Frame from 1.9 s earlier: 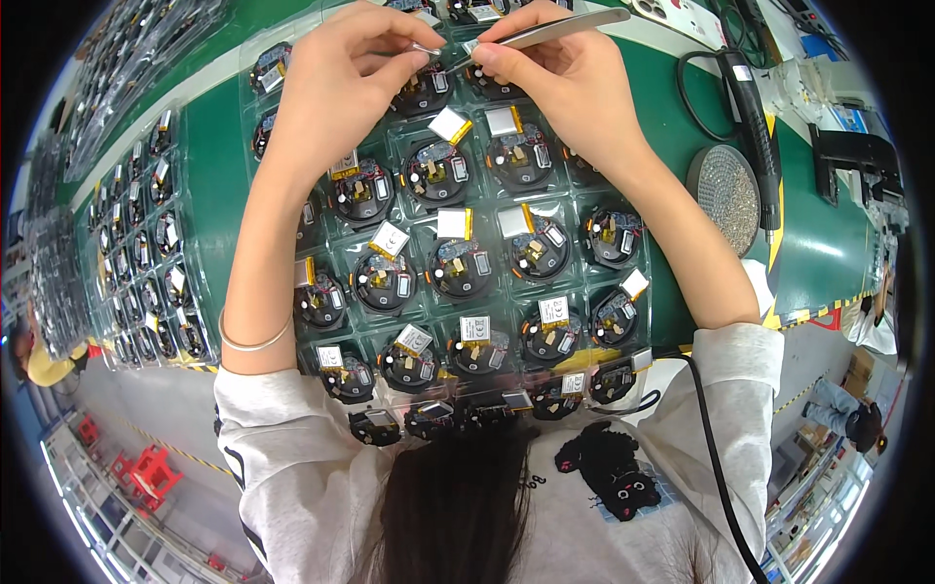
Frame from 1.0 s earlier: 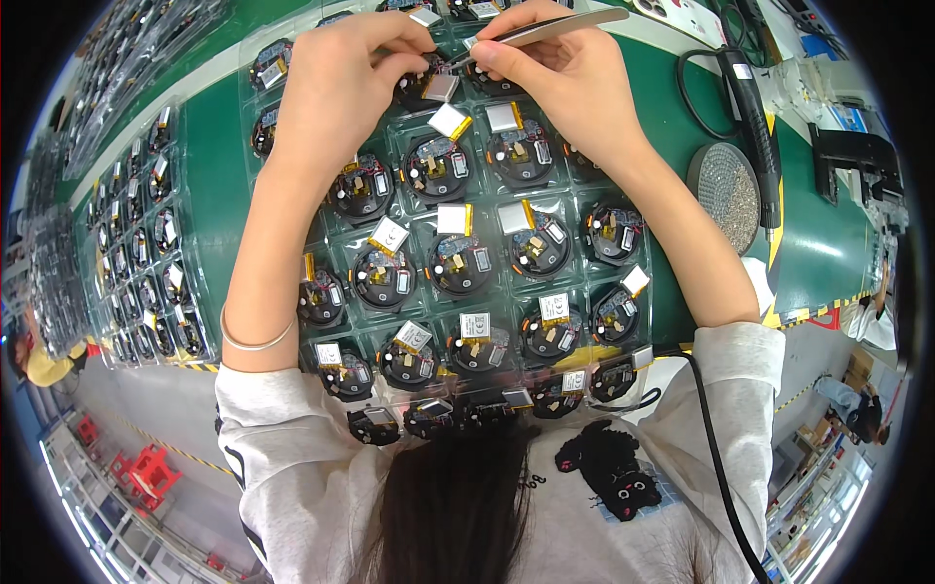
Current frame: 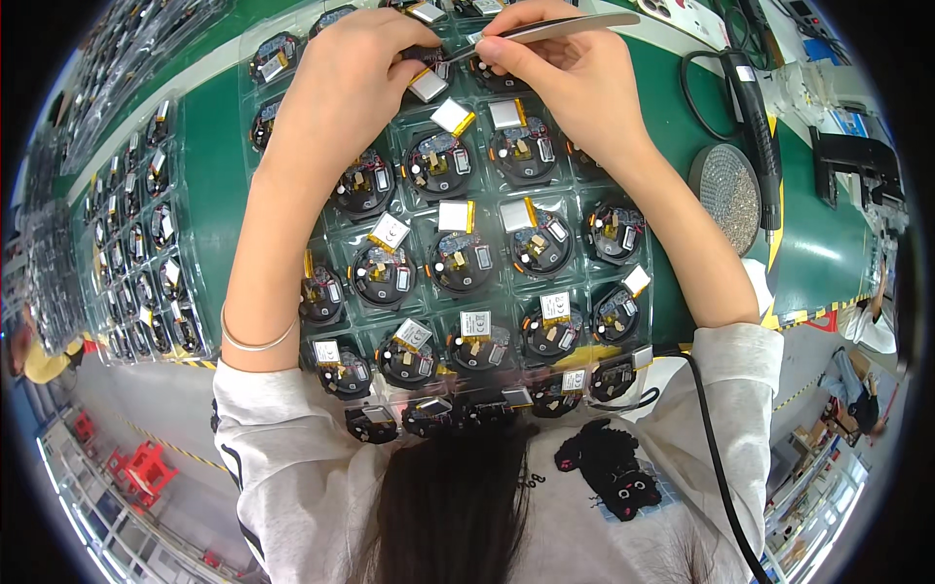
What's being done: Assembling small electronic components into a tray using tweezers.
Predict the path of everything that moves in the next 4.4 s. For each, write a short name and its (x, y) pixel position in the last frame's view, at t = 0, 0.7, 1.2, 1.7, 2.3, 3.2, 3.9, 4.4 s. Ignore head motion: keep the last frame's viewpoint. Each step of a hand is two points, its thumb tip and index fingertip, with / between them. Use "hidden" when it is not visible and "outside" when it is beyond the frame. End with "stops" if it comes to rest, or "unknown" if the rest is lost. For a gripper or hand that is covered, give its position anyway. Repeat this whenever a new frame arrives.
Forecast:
metal tweezers: (546, 31) (540, 32) (540, 27) (538, 30) (545, 22) (676, 5) (635, 29) (632, 32)
silver pouch battery: (477, 43) (477, 43) (477, 43) (477, 43) (477, 43) (477, 43) (490, 37) (513, 40)
left hand: (416, 60)/(431, 36) (414, 60)/(424, 41) (412, 58)/(417, 48) (410, 64)/(422, 54) (406, 63)/(423, 52) (518, 28)/(508, 5) (523, 37)/outside (537, 40)/(553, 1)
right hand: (485, 45)/(494, 42) (484, 48)/(493, 46) (481, 43)/(490, 41) (491, 49)/(494, 40) (503, 30)/(503, 17) (624, 5)/outside (585, 32)/(592, 33) (579, 42)/(582, 39)

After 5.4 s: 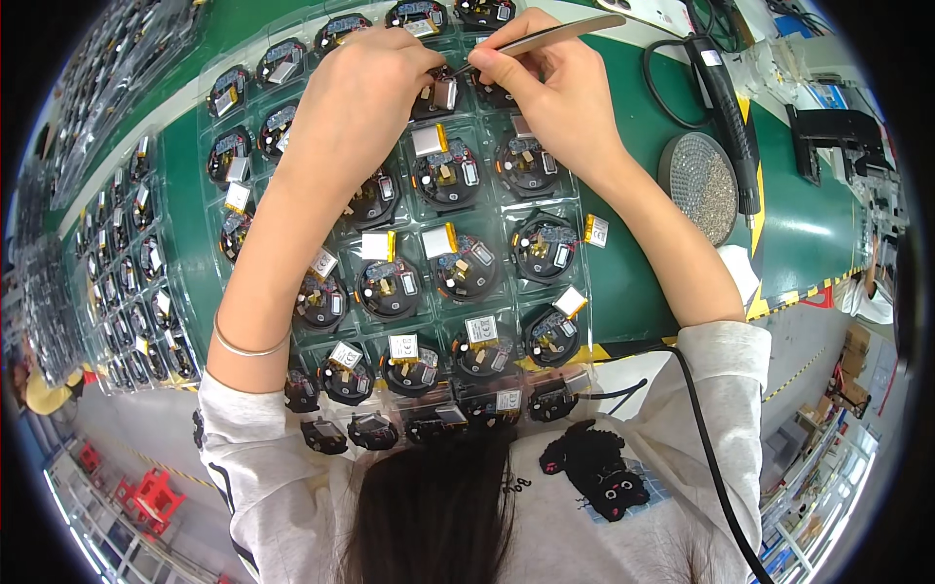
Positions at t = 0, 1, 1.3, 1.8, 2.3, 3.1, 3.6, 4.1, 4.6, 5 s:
metal tweezers: (541, 39) (536, 40) (525, 39) (546, 38) (577, 6) (656, 47) (691, 39) (634, 53) stops
silver pouch battery: (444, 93) (449, 98) (442, 101) (451, 97) (463, 101) hidden hidden hidden hidden hidden
silver pouch battery: (502, 48) (502, 48) (502, 48) (502, 48) (502, 48) (532, 46) (522, 44) (521, 44) (523, 46) (564, 71)
left hand: (423, 74)/(430, 65) (420, 81)/(432, 73) (411, 79)/(423, 74) (417, 75)/(442, 63) (371, 112)/(423, 76) (536, 55)/(524, 33) (531, 54)/(524, 39) (526, 54)/(523, 37) (527, 56)/(530, 37) (561, 70)/(562, 54)
right hand: (477, 52)/(489, 52) (481, 55)/(492, 57) (472, 56)/(482, 62) (485, 56)/(499, 59) outside/(529, 9) (605, 43)/(603, 43) (668, 28)/(654, 26) (591, 52)/(585, 48) (588, 57)/(581, 52) (589, 55)/(582, 57)

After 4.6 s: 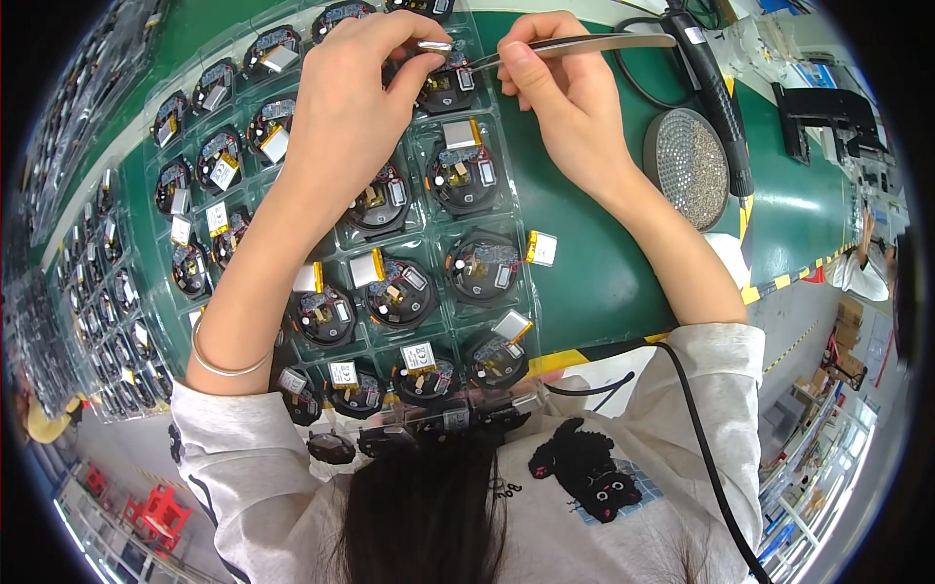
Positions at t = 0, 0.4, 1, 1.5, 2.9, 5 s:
metal tweezers: (570, 45) (573, 38) (574, 39) (571, 39) (579, 40) outside
silver pouch battery: (434, 45) (481, 70) (459, 100) (461, 93) (459, 93) (465, 86)
left hand: (435, 57)/(439, 34) (471, 71)/(473, 51) (447, 42)/(453, 20) (432, 63)/(449, 43) (434, 62)/(442, 49) outside
right hand: (510, 49)/(506, 44) (512, 46)/(507, 49) (511, 50)/(510, 51) (504, 51)/(505, 50) (511, 44)/(521, 50) outside

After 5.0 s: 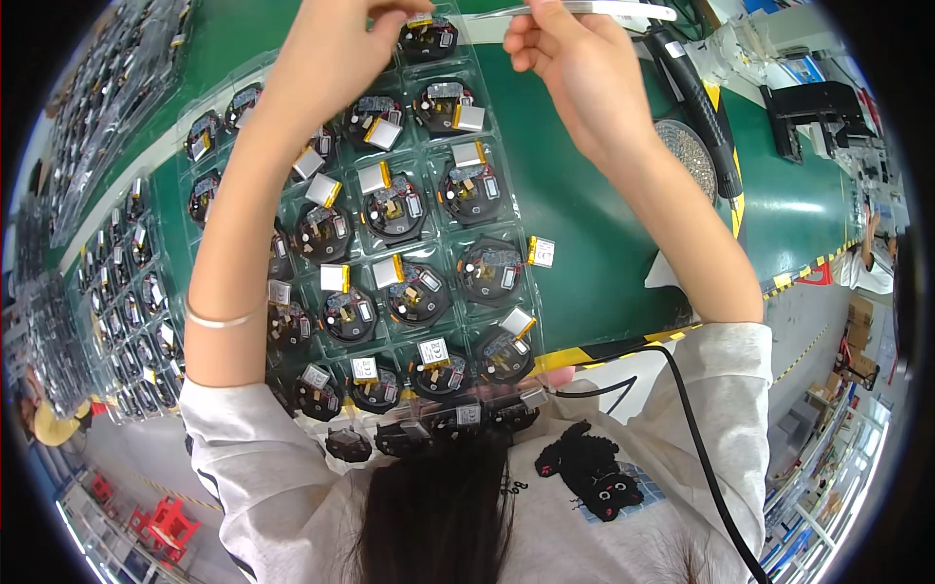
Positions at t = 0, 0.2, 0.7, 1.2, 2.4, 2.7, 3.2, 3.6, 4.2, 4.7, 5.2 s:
metal tweezers: (581, 7) outside (527, 3) (530, 4) (522, 8) (519, 12) (506, 17) (506, 15) (443, 2) (410, 10) (496, 13)
silver pouch battery: (419, 18) (431, 9) (422, 12) (460, 29) (432, 42) (437, 48) (436, 49) (437, 49) hidden hidden (439, 55)
left hand: (408, 29)/(423, 14) (426, 17)/outside (423, 21)/(416, 3) (453, 32)/(448, 20) (448, 22)/(458, 11) (429, 31)/(434, 21) (433, 35)/(442, 29) (415, 32)/(426, 27) (338, 51)/(342, 35) (332, 52)/(339, 38) (338, 54)/(347, 43)
right hand: outside/(519, 18) outside (480, 7)/(486, 11) (484, 11)/(487, 15) (477, 13)/(481, 23) (480, 14)/(483, 23) (480, 16)/(483, 21) (482, 9)/(482, 17) (392, 20)/(402, 22) (380, 27)/(391, 32) (437, 13)/(433, 19)

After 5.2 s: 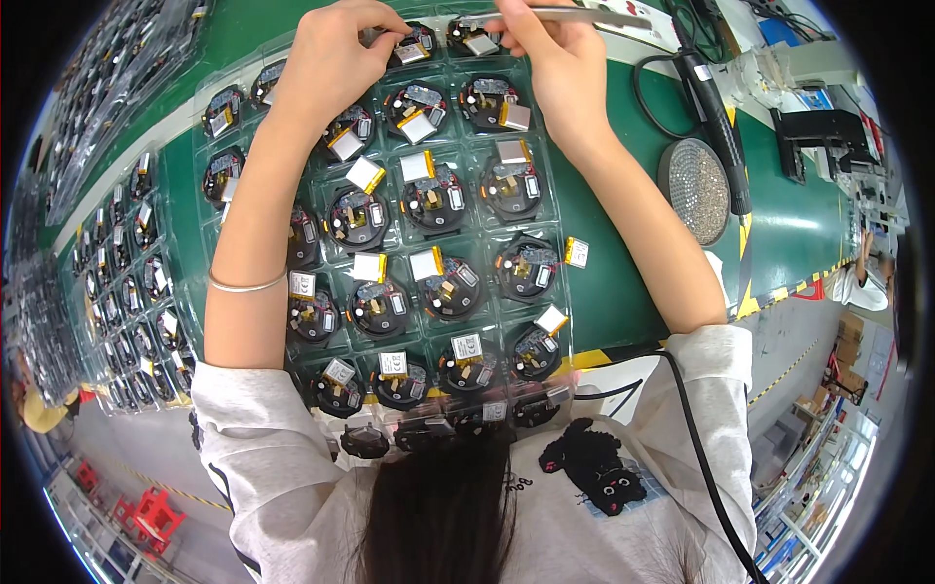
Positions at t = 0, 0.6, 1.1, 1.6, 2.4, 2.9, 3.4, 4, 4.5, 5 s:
metal tweezers: (562, 15) (584, 109) (593, 198) (630, 172) (618, 169) (617, 167) (618, 167) (694, 135) (528, 153) (525, 153)
silver pouch battery: (513, 152) (513, 152) (521, 158) (519, 200) (520, 201) (517, 202) (517, 202) (515, 206) (501, 203) (501, 203)
left hand: (388, 33)/(398, 23) (492, 131)/(484, 112) (511, 183)/(545, 137) (511, 181)/(525, 164) (514, 179)/(522, 165) (510, 180)/(522, 170) (510, 181)/(524, 171) (492, 185)/(514, 174) (375, 167)/(383, 134) (399, 180)/(403, 148)

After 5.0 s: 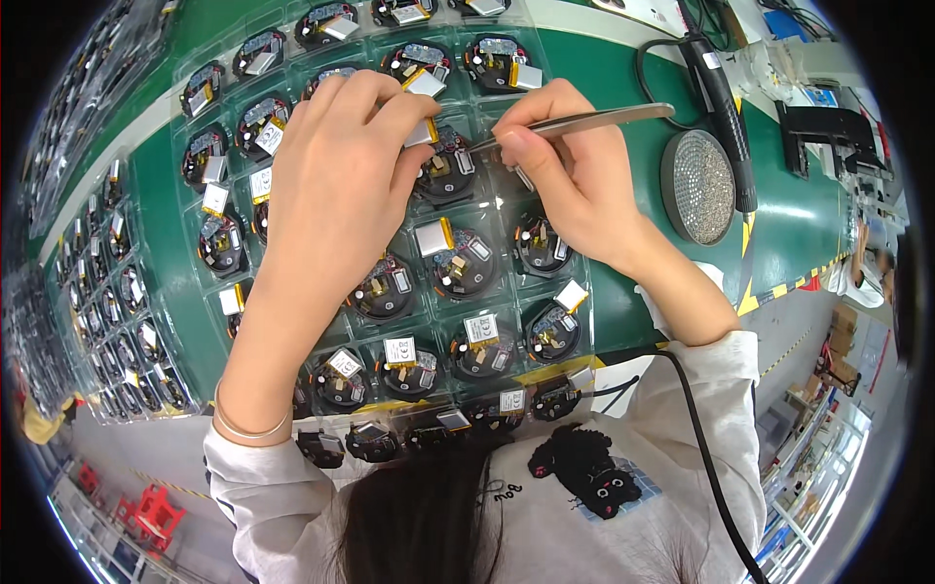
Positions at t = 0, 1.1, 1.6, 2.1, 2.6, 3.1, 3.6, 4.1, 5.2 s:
metal tweezers: (570, 123) (580, 124) (581, 125) (569, 138) (569, 135) (575, 96) (433, 141) (426, 154) (437, 146)
silver pouch battery: (419, 133) (456, 180) (462, 182) (451, 185) (453, 188) (437, 198) stops
silver pouch battery: (357, 144) (357, 144) (357, 144) (357, 144) (357, 144) (357, 144) (371, 131) (384, 207) (382, 201)
left hand: (415, 149)/(422, 111) (441, 169)/(456, 142) (451, 174)/(454, 153) (440, 187)/(448, 160) (434, 185)/(449, 161) (328, 196)/(371, 157) (320, 166)/(322, 117) (310, 224)/(313, 210) (305, 215)/(313, 188)
right hand: (495, 133)/(497, 134) (503, 138)/(508, 137) (504, 138)/(508, 135) (498, 144)/(502, 143) (500, 142)/(504, 145) (529, 79)/(487, 93) (364, 174)/(372, 169) (361, 187)/(366, 181) (376, 177)/(376, 174)

